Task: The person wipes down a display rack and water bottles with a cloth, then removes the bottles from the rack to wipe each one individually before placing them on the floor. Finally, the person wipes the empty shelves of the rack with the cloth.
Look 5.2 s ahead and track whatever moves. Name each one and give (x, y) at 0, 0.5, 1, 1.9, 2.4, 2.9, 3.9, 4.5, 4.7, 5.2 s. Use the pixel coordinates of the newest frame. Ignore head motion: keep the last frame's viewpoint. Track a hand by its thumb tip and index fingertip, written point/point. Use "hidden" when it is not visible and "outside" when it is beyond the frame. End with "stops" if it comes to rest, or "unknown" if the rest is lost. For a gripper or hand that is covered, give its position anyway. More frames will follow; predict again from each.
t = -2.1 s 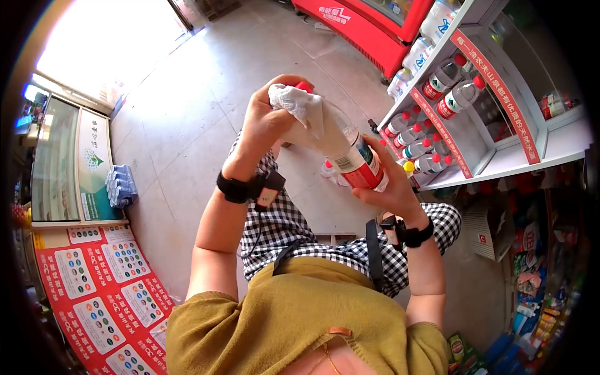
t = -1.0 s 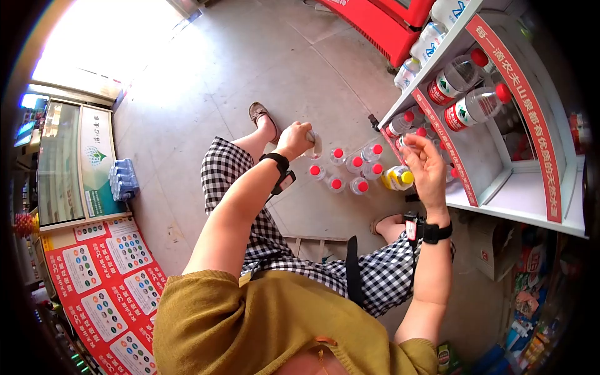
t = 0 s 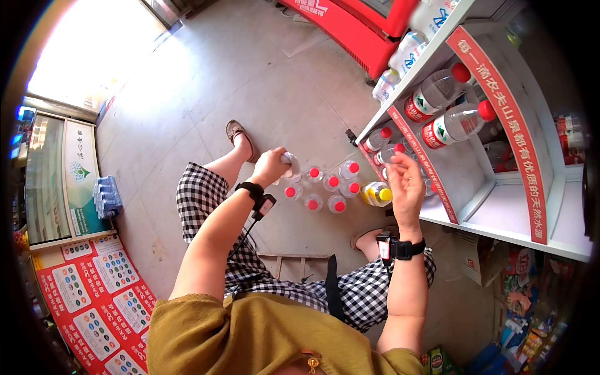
white cloth: (290, 163) (282, 192) (242, 205) (149, 265) (138, 262) (219, 319) (265, 318) (230, 279) (198, 272) (217, 246)
red-capped water bottle: (456, 125) (455, 123) (406, 146) (225, 298) (204, 283) (206, 184) (271, 290) (255, 261) (238, 275) (265, 262)
left hand: (288, 163)/(286, 152) (271, 182)/(283, 152) (265, 236)/(268, 195) (118, 238)/(135, 237) (115, 248)/(116, 222) (206, 342)/(188, 220) (270, 351)/(306, 269) (239, 288)/(220, 217) (203, 283)/(187, 231) (216, 241)/(208, 221)
right hand: (390, 167)/(395, 155) (435, 125)/(458, 120) (377, 177)/(416, 152) (281, 294)/(279, 245) (269, 283)/(259, 248) (286, 265)/(322, 241) (244, 326)/(281, 272) (265, 276)/(290, 238) (262, 274)/(282, 237) (288, 254)/(297, 225)

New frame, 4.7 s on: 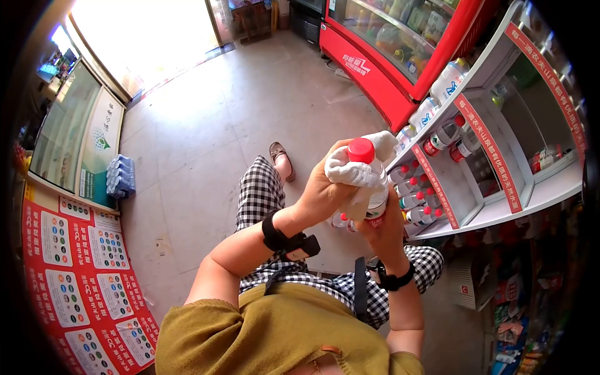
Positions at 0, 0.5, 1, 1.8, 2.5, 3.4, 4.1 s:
white cloth: (356, 171) (354, 170) (352, 182) (355, 163) (342, 177) (454, 145) (447, 141)
red-capped water bottle: (369, 186) (376, 190) (382, 192) (358, 168) (343, 181) (380, 180) (380, 180)
red-capped water bottle: (442, 136) (442, 136) (442, 136) (442, 136) (442, 136) (452, 124) (442, 136)
left hand: (364, 174)/(362, 143) (353, 168)/(360, 150) (357, 187)/(366, 165) (355, 164)/(355, 154) (341, 175)/(340, 172) (449, 141)/(456, 114) (446, 140)/(450, 126)
right hand: (358, 213)/(383, 179) (368, 208)/(388, 177) (377, 211)/(389, 181) (411, 187)/(416, 180) (402, 184)/(405, 176) (410, 187)/(413, 183) (424, 181)/(437, 173)

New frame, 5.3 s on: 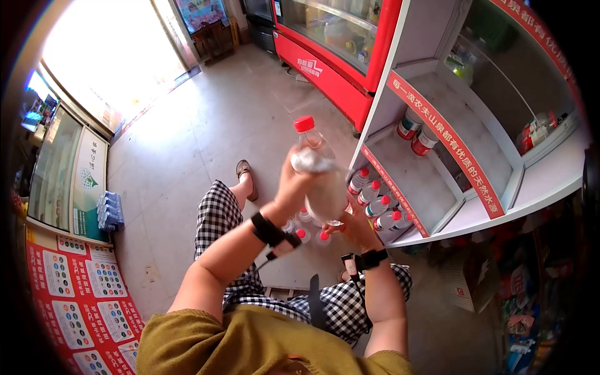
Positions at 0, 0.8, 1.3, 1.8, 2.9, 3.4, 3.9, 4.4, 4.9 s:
white cloth: (321, 180) (336, 213) (331, 247) (312, 240) (275, 175) (268, 184) (272, 195) (270, 178) (298, 184)
red-capped water bottle: (318, 169) (346, 181) (367, 207) (346, 209) (280, 182) (271, 192) (273, 200) stops
left hand: (326, 169)/(319, 145) (344, 225)/(339, 184) (332, 218)/(349, 234) (318, 222)/(325, 225) (272, 177)/(271, 162) (267, 182)/(266, 176) (273, 193)/(270, 190) (272, 175)/(271, 169) (302, 185)/(310, 178)
right hand: (337, 207)/(332, 192) (363, 191)/(365, 180) (384, 193)/(371, 181) (342, 205)/(355, 183) (348, 191)/(357, 177) (353, 189)/(355, 183) (351, 189)/(353, 183) (357, 190)/(361, 183) (393, 187)/(400, 177)

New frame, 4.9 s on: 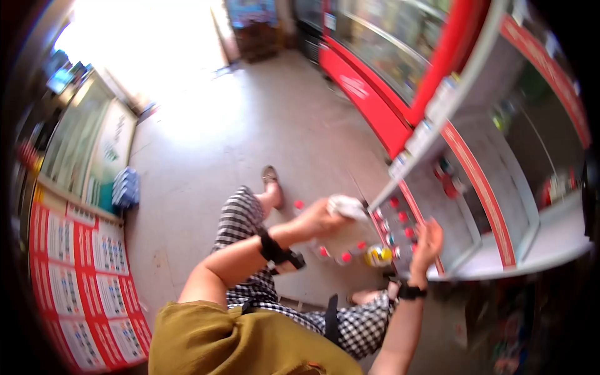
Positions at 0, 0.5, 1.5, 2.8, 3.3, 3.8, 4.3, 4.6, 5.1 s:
white cloth: (346, 212) (316, 220) (318, 219) (325, 229) (298, 268) (293, 252) (290, 278) (282, 264) (246, 234)
red-capped water bottle: (455, 184) hidden hidden (373, 249) (325, 258) (309, 263) (309, 263) (288, 253) (278, 248)
left hand: (351, 214)/(357, 208) (304, 200)/(325, 204) (318, 203)/(328, 216) (312, 235)/(326, 213) (300, 269)/(320, 237) (281, 216)/(313, 229) (301, 284)/(307, 228) (290, 249)/(289, 225) (231, 203)/(256, 204)
right hand: (424, 224)/(431, 216) (434, 161)/(438, 155) (462, 177)/(476, 172) (360, 253)/(390, 231) (313, 267)/(340, 242) (297, 269)/(322, 240) (299, 267)/(323, 242) (286, 269)/(311, 236) (296, 279)/(323, 249)

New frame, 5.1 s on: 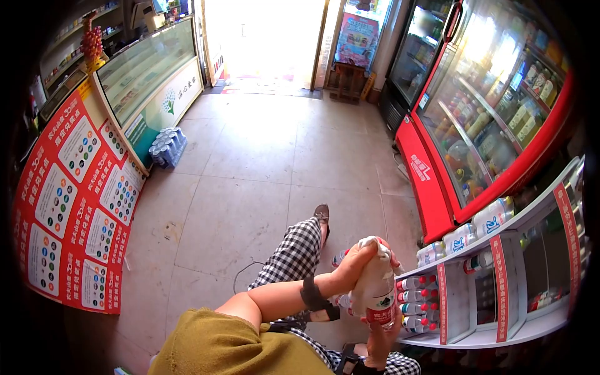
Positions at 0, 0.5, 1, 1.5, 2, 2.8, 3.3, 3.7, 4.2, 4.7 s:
white cloth: (372, 272) (384, 258) (378, 280) (383, 291) (381, 292) (387, 320) (382, 293) (389, 270) (386, 276) (382, 275)
red-capped water bottle: (379, 289) (392, 295) (392, 287) (401, 260) (405, 266) (423, 305) (399, 278) (389, 288) (383, 302) (384, 300)
left hand: (375, 244)/(388, 252) (394, 252)/(398, 253) (387, 289)/(417, 271) (397, 300)/(409, 273) (393, 291)/(406, 278) (392, 337)/(406, 308) (398, 288)/(404, 273) (399, 266)/(409, 251) (398, 268)/(407, 275) (388, 279)/(397, 266)
right hand: (369, 316)/(391, 299) (377, 323)/(410, 313) (381, 319)/(379, 303) (404, 318)/(420, 294) (399, 315)/(410, 291) (425, 310)/(436, 296) (371, 317)/(409, 303) (369, 320)/(402, 302) (365, 328)/(391, 303) (371, 323)/(395, 298)

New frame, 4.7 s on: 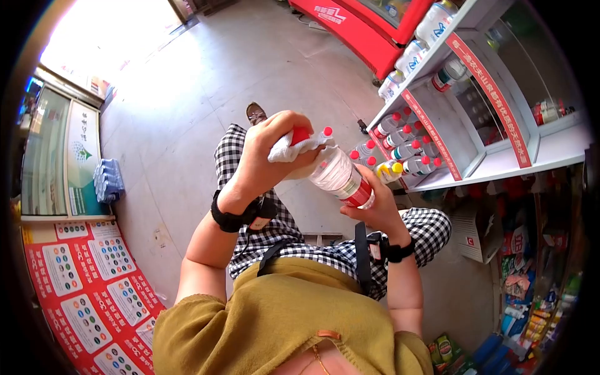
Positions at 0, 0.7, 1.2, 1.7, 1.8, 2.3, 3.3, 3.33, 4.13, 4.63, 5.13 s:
white cloth: (298, 152) (301, 171) (298, 174) (299, 175) (301, 173) (301, 133) (309, 124) (310, 125) (335, 111) (349, 172) (318, 173)
red-capped water bottle: (337, 175) (301, 174) (300, 176) (299, 176) (301, 175) (297, 172) (297, 172) (297, 172) (297, 172) (297, 172) hidden
red-capped water bottle: (449, 74) (449, 74) (449, 74) (449, 74) (449, 74) (449, 74) (443, 77) (442, 77) (400, 135) (357, 177) (346, 172)
left hand: (313, 150)/(310, 128) (304, 168)/(303, 154) (297, 170)/(294, 163) (299, 173)/(296, 165) (300, 173)/(298, 164) (299, 110)/(300, 114) (306, 103)/(309, 107) (306, 103)/(309, 107) (293, 98)/(332, 94) (354, 161)/(351, 128) (327, 132)/(338, 132)
right hand: (344, 208)/(355, 162) (406, 165)/(409, 154) (408, 163)/(409, 156) (399, 164)/(401, 157) (398, 164)/(400, 157) (414, 121)/(415, 111) (441, 59)/(457, 60) (441, 59)/(455, 60) (390, 135)/(417, 111) (320, 183)/(354, 130) (333, 206)/(356, 165)

